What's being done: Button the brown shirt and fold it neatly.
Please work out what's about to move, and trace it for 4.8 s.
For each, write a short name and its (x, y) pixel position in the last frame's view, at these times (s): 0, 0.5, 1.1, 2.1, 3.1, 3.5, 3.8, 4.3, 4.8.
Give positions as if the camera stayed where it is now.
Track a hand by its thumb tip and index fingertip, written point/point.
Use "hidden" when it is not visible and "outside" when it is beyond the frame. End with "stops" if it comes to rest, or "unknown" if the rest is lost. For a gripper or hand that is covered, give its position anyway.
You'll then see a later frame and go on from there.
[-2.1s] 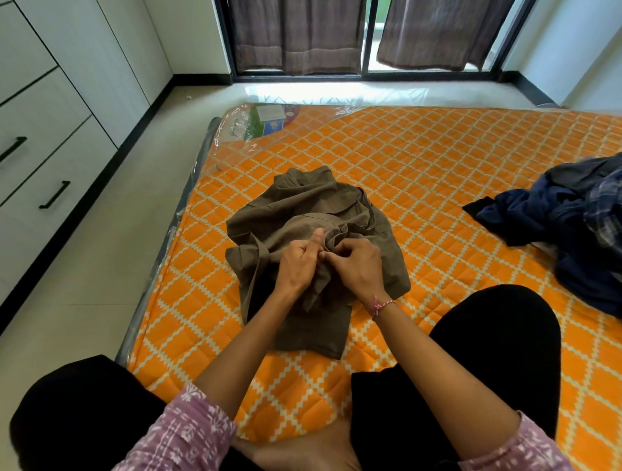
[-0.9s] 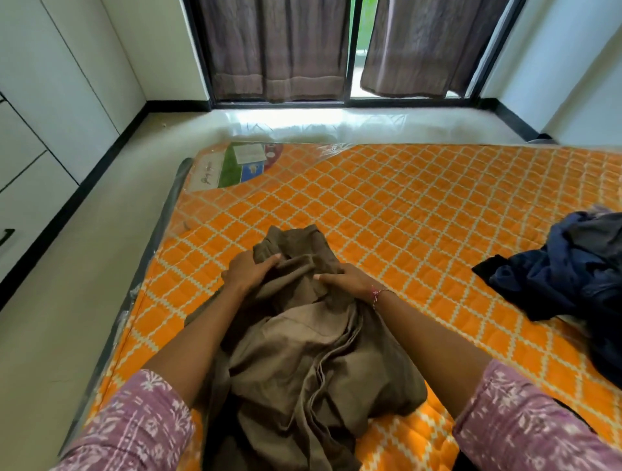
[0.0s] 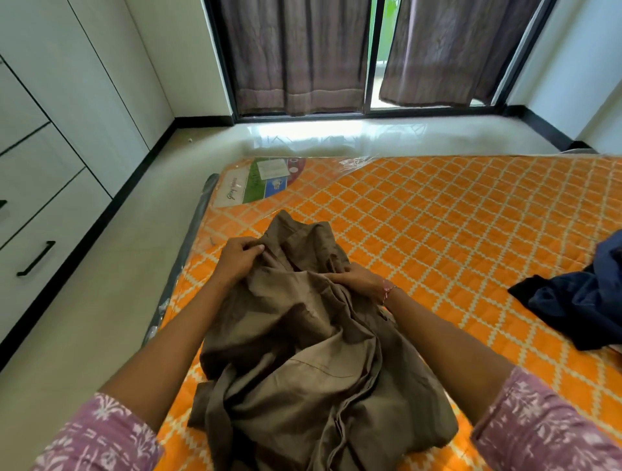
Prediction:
brown shirt: (313, 354) (315, 308) (324, 285) (310, 295) (343, 203) (351, 163) (349, 171) (350, 237) (348, 163)
left hand: (259, 249)/(265, 252) (232, 158)/(219, 171) (219, 47)/(203, 80) (176, 114)/(176, 123) outside outside (191, 21)/(202, 25) (214, 149)/(213, 156) (248, 53)/(255, 43)
right hand: (319, 277)/(328, 286) (362, 121)/(380, 157) outside/(423, 35) (444, 52)/(430, 56) outside outside outside (505, 79)/(501, 96) (454, 9)/(443, 11)

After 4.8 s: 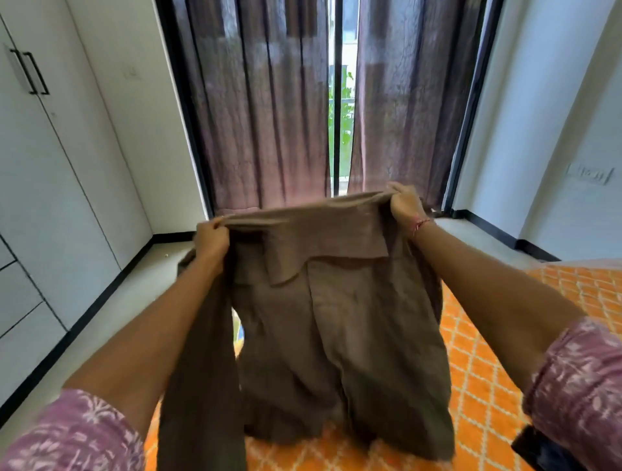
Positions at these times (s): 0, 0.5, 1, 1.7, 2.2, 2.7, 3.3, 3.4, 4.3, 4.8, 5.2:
brown shirt: (321, 325) (306, 227) (313, 384) (314, 396) (317, 416) outside outside outside outside outside (320, 452)
left hand: (221, 232)/(228, 220) (204, 220)/(216, 208) outside/(235, 443) outside outside outside outside outside outside (264, 435)/(249, 408) (372, 406)/(353, 373)
right hand: (395, 197)/(387, 194) (418, 193)/(404, 171) (422, 438)/(420, 410) outside outside outside outside outside outside (380, 404)/(391, 385) (430, 358)/(430, 359)

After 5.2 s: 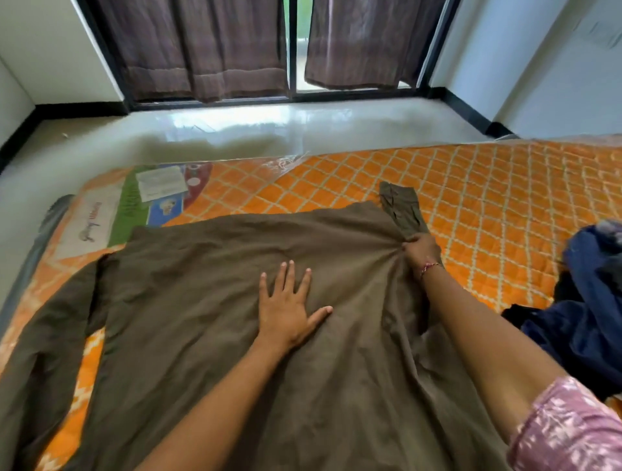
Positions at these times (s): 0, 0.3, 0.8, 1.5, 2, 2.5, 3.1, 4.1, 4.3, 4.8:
brown shirt: (267, 354) (276, 349) (267, 360) (223, 467) (324, 450) outside outside outside outside (344, 376)
left hand: (334, 304)/(310, 266) (299, 286)/(284, 252) (134, 296)/(114, 261) (74, 422)/(36, 337) outside outside outside outside outside/(238, 446) (218, 304)/(204, 271)
right hand: (405, 243)/(405, 245) (326, 251)/(330, 234) (219, 278)/(233, 247) (36, 282)/(24, 278) (357, 388)/(374, 364) outside outside outside (280, 451)/(292, 410) (230, 301)/(226, 296)

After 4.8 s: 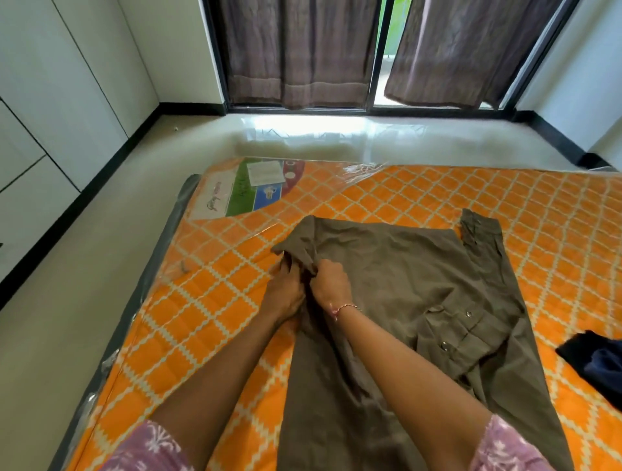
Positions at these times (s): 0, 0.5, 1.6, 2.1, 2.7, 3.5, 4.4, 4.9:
brown shirt: (408, 354) (400, 336) (407, 397) (420, 460) (416, 465) (425, 435) (393, 352) (388, 345)
left hand: (310, 273)/(300, 247) (323, 238)/(317, 242) (300, 331)/(285, 337) outside/(275, 443) outside/(401, 437) (464, 451)/(445, 429) (356, 229)/(360, 217) (347, 234)/(346, 240)
right hand: (319, 273)/(315, 269) (365, 241)/(361, 236) (358, 344)/(371, 341) outside/(362, 425) outside (586, 321)/(501, 297) (384, 200)/(376, 196) (368, 182)/(356, 187)

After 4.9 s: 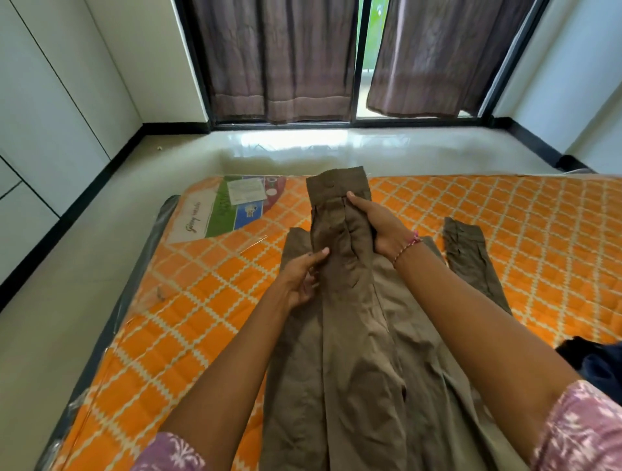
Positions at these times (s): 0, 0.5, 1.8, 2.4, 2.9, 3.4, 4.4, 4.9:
brown shirt: (374, 364) (379, 366) outside outside (405, 448) (402, 426) outside outside
left hand: (327, 250)/(327, 256) (314, 301)/(314, 299) outside outside (508, 451)/(471, 390) outside/(457, 398) (186, 427)/(214, 412) (210, 451)/(167, 422)
right hand: (345, 197)/(334, 202) (360, 277)/(359, 272) outside outside (536, 395)/(506, 416) (557, 345)/(530, 338) outside outside

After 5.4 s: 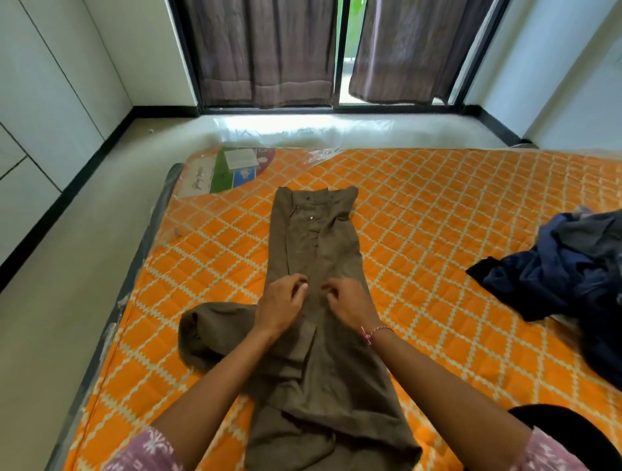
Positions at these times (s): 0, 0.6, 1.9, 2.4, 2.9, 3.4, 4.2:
brown shirt: (316, 335) (323, 266) (313, 342) (302, 340) (319, 310) (317, 278) (320, 285)
left hand: (309, 281)/(305, 271) (337, 191)/(334, 192) (271, 337)/(274, 320) (281, 231)/(277, 228) (298, 183)/(284, 163) (315, 182)/(296, 181) (301, 254)/(301, 256)
right hand: (329, 288)/(323, 280) (351, 191)/(363, 182) (328, 298)/(324, 286) (297, 267)/(277, 281) (329, 192)/(331, 189) (321, 192)/(312, 191) (333, 230)/(328, 227)

